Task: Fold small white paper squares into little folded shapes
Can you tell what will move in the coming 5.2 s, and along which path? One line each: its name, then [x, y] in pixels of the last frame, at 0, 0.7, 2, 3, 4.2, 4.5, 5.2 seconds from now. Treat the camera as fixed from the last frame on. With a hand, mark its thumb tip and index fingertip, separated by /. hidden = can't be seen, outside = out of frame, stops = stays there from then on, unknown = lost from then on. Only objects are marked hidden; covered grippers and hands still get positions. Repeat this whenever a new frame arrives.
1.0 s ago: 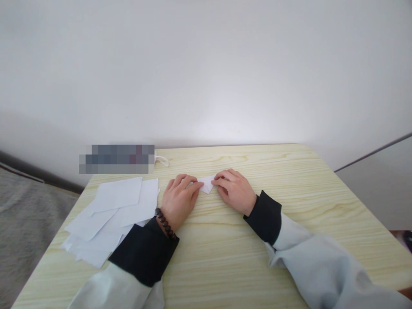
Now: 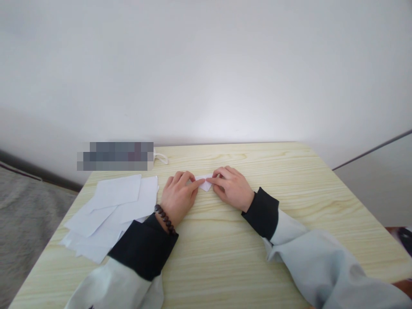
left hand: [197, 186]/[205, 182] [198, 184]/[198, 175] [202, 189]/[203, 184] [197, 183]/[202, 183] [196, 182]/[200, 181] stops
right hand: [213, 185]/[206, 182] [211, 185]/[211, 181] [210, 190]/[212, 182] [214, 182]/[212, 184] [215, 178]/[209, 177] [215, 178]/[212, 177] [222, 180]/[210, 186]

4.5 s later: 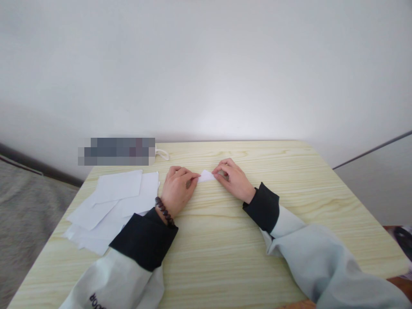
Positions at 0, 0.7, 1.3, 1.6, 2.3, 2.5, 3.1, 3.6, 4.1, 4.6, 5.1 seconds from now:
left hand: [197, 177]/[200, 178] [195, 179]/[198, 178] [203, 183]/[205, 176] [202, 182]/[204, 178] [203, 180]/[206, 177] [205, 181]/[208, 179] [201, 179]/[203, 180] [198, 180]/[206, 174] [201, 179]/[204, 176] stops
right hand: [216, 175]/[212, 174] [222, 177]/[210, 183] [220, 180]/[215, 179] [214, 182]/[211, 179] [214, 180]/[212, 178] [212, 182]/[210, 180] [215, 181]/[212, 181] [216, 177]/[214, 180] [220, 174]/[216, 174] stops

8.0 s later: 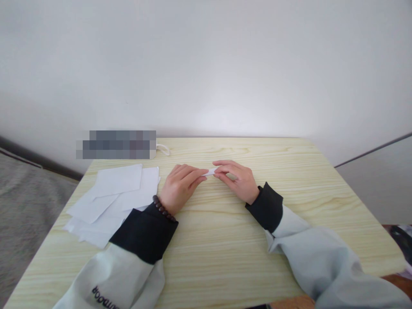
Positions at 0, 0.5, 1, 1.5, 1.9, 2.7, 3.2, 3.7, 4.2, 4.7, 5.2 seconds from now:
small folded white paper: [210, 173] [209, 173] [210, 168] [210, 170] [210, 170] [212, 171] [209, 172] [206, 176] [200, 183] stops
left hand: [206, 179]/[208, 173] [204, 178]/[208, 176] [199, 175]/[206, 172] [200, 176]/[207, 174] [202, 175]/[205, 171] [202, 177]/[210, 171] [204, 176]/[205, 170] [207, 179]/[208, 176] [209, 179]/[208, 182] stops
right hand: [217, 175]/[215, 175] [217, 177]/[211, 177] [220, 173]/[214, 173] [219, 172]/[215, 174] [220, 172]/[216, 173] [219, 174]/[217, 174] [219, 173]/[218, 168] [218, 176]/[215, 177] [216, 187]/[209, 187] [215, 186]/[214, 189] [215, 186]/[214, 189]

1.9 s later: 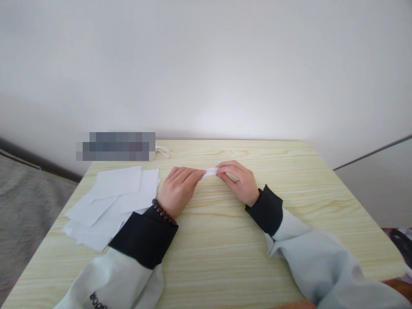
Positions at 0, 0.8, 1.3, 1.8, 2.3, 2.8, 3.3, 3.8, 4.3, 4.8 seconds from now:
small folded white paper: [210, 173] [212, 173] [209, 175] [206, 179] [200, 185] [201, 186] [201, 186] [201, 185] [207, 171] [209, 173]
left hand: [202, 178]/[205, 174] [202, 180]/[210, 173] [204, 179]/[205, 172] [207, 181]/[208, 178] [209, 182]/[208, 185] [210, 184]/[209, 186] [209, 185]/[209, 187] [210, 185]/[209, 186] [206, 178]/[203, 170] [205, 176]/[196, 171]
right hand: [220, 174]/[216, 176] [219, 177]/[217, 177] [219, 176]/[218, 171] [218, 179]/[215, 180] [216, 189]/[209, 190] [215, 189]/[214, 192] [215, 189]/[214, 192] [217, 188]/[213, 191] [222, 174]/[221, 179] [219, 178]/[217, 175]

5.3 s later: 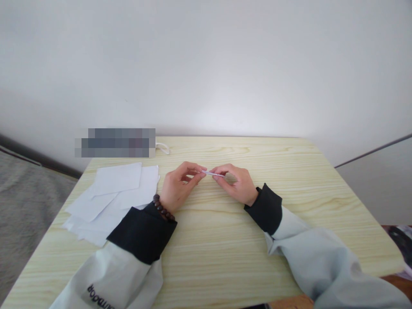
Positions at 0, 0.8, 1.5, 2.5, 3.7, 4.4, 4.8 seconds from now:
left hand: [206, 174]/[201, 172] [204, 173]/[202, 169] [203, 172]/[201, 168] [203, 175]/[204, 175] [202, 168]/[202, 172] [206, 178]/[204, 180] [207, 178]/[207, 180]

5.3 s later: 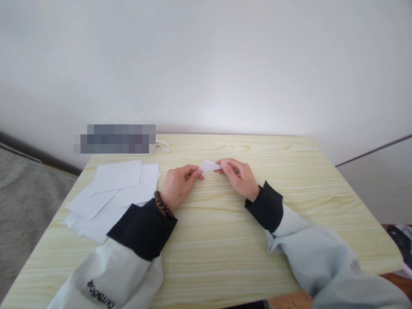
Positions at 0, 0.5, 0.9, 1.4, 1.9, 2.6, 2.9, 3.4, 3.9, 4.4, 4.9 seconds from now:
left hand: [202, 171]/[203, 176] [203, 171]/[204, 175] [205, 173]/[204, 179] [210, 177]/[206, 183] [210, 176]/[204, 187] [205, 174]/[208, 174] [207, 177]/[207, 159] [210, 181]/[208, 167] stops
right hand: [222, 164]/[214, 166] [219, 167]/[215, 171] [218, 167]/[215, 173] [218, 169]/[217, 177] [215, 172]/[215, 179] [219, 166]/[219, 174] [219, 168]/[219, 177] [215, 176]/[215, 179] [216, 178]/[215, 181] [216, 178]/[216, 182] [215, 176]/[214, 175]

